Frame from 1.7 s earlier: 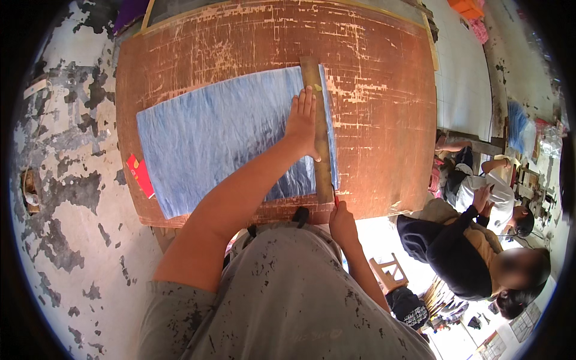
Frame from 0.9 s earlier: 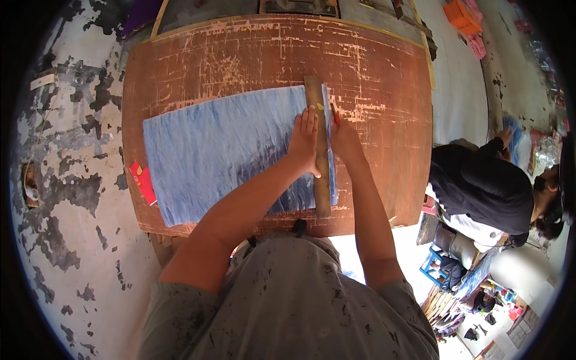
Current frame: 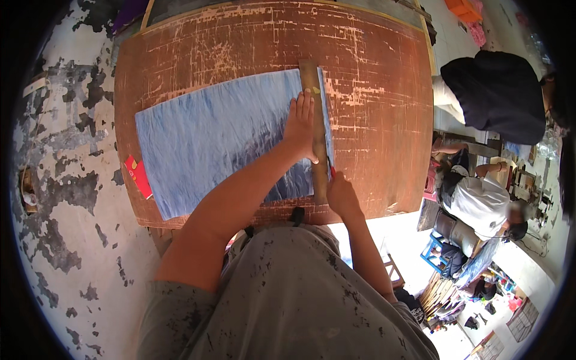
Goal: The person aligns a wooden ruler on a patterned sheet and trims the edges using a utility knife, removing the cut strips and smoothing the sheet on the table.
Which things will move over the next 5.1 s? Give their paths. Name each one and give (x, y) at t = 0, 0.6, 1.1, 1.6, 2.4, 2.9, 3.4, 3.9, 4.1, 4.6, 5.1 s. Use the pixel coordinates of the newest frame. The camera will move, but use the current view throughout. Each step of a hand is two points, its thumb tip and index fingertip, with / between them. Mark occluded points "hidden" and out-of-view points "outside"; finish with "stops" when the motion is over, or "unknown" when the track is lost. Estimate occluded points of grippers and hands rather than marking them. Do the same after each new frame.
red utility knife: (332, 171) (346, 180) (324, 72) (332, 155) (340, 117) (326, 87) (333, 195) (343, 197) (342, 109) (321, 86) (333, 193)
right hand: (331, 178)/(336, 180) (344, 186)/(349, 188) (318, 82)/(324, 88) (328, 163)/(335, 166) (339, 126)/(342, 129) (316, 99)/(325, 103) (331, 205)/(336, 205) (343, 199)/(347, 203) (340, 117)/(343, 122) (317, 102)/(324, 102) (332, 199)/(336, 202)

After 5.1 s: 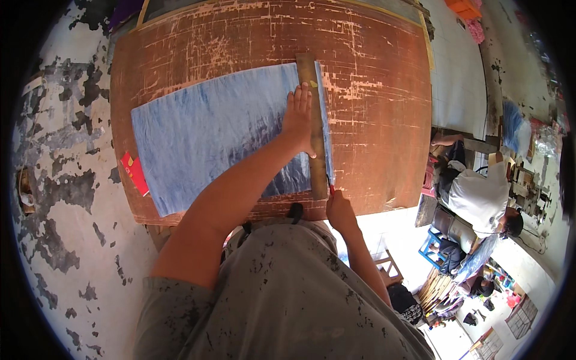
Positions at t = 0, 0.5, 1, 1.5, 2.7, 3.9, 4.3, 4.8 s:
red utility knife: (331, 189) (335, 206) (335, 78) (338, 123) (337, 193) stops
right hand: (331, 195)/(334, 197) (335, 211)/(339, 214) (326, 87)/(335, 89) (317, 137)/(335, 123) (319, 195)/(330, 193) stops

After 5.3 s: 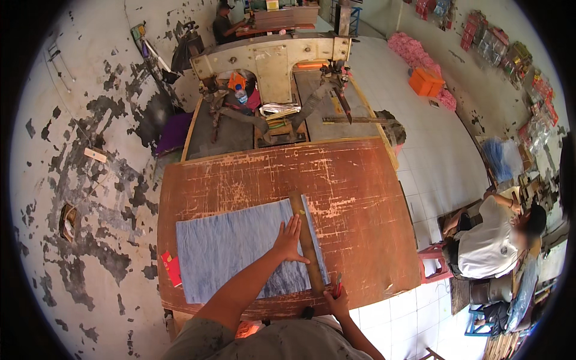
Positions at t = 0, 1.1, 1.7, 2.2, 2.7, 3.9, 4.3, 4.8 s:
red utility knife: (337, 287) (351, 277) (348, 270) (340, 256) (307, 202) (323, 268) (329, 290) (336, 294)
right hand: (324, 293)/(333, 289) (344, 281)/(346, 280) (344, 274)/(344, 276) (336, 258)/(334, 259) (304, 208)/(310, 208) (322, 273)/(328, 276) (329, 296)/(333, 299) (335, 296)/(340, 298)

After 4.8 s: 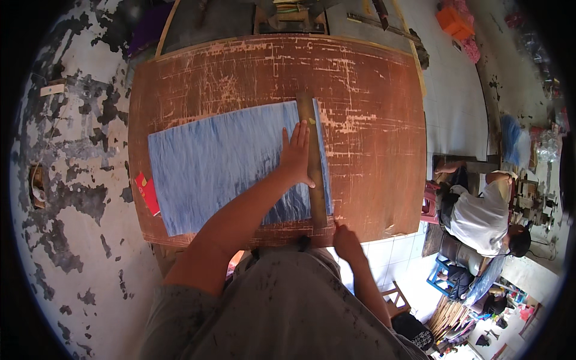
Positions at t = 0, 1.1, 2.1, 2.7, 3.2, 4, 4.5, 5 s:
red utility knife: (336, 223) (324, 164) (338, 226) (315, 102) (326, 168) (330, 230) (327, 111) (318, 118)
right hand: (335, 226)/(339, 227) (319, 174)/(326, 174) (336, 227)/(341, 232) (311, 113)/(316, 117) (319, 180)/(328, 177) (329, 233)/(333, 238) (322, 121)/(328, 122) (317, 133)/(322, 132)

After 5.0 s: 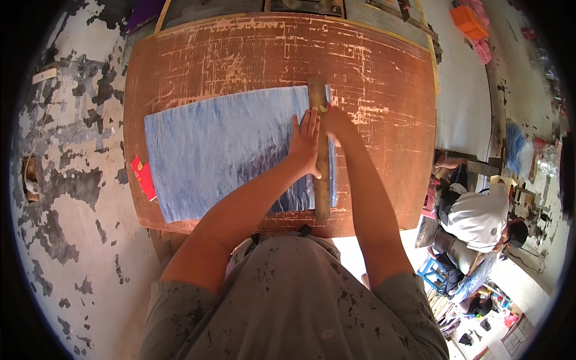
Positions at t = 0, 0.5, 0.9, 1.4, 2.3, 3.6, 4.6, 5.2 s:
red utility knife: (328, 106) (331, 178) (330, 209) (327, 218) (340, 126) (328, 179) (344, 183) (345, 191)
right hand: (326, 122)/(331, 121) (328, 185)/(334, 187) (327, 213)/(331, 216) (326, 225)/(328, 227) (336, 135)/(339, 136) (323, 186)/(330, 188) (331, 189)/(340, 184) (328, 197)/(341, 189)

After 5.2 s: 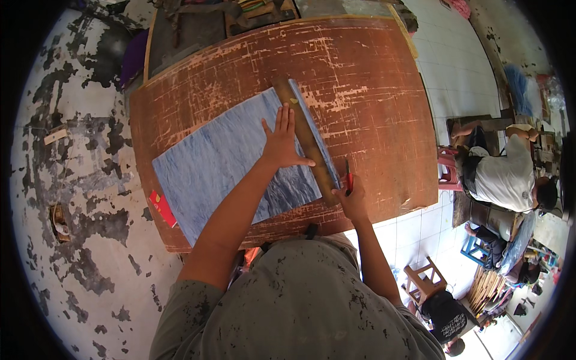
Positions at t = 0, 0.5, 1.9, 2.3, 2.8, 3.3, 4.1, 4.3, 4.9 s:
red utility knife: (348, 180) (329, 144) (317, 132) (324, 150) (337, 187) (345, 195) (306, 109) (303, 110) (305, 114)
right hand: (333, 190)/(344, 179) (327, 151)/(332, 147) (315, 152)/(322, 144) (321, 167)/(325, 161) (332, 193)/(340, 193) (346, 201)/(350, 202) (303, 124)/(310, 121) (302, 123)/(309, 121) (304, 135)/(309, 128)

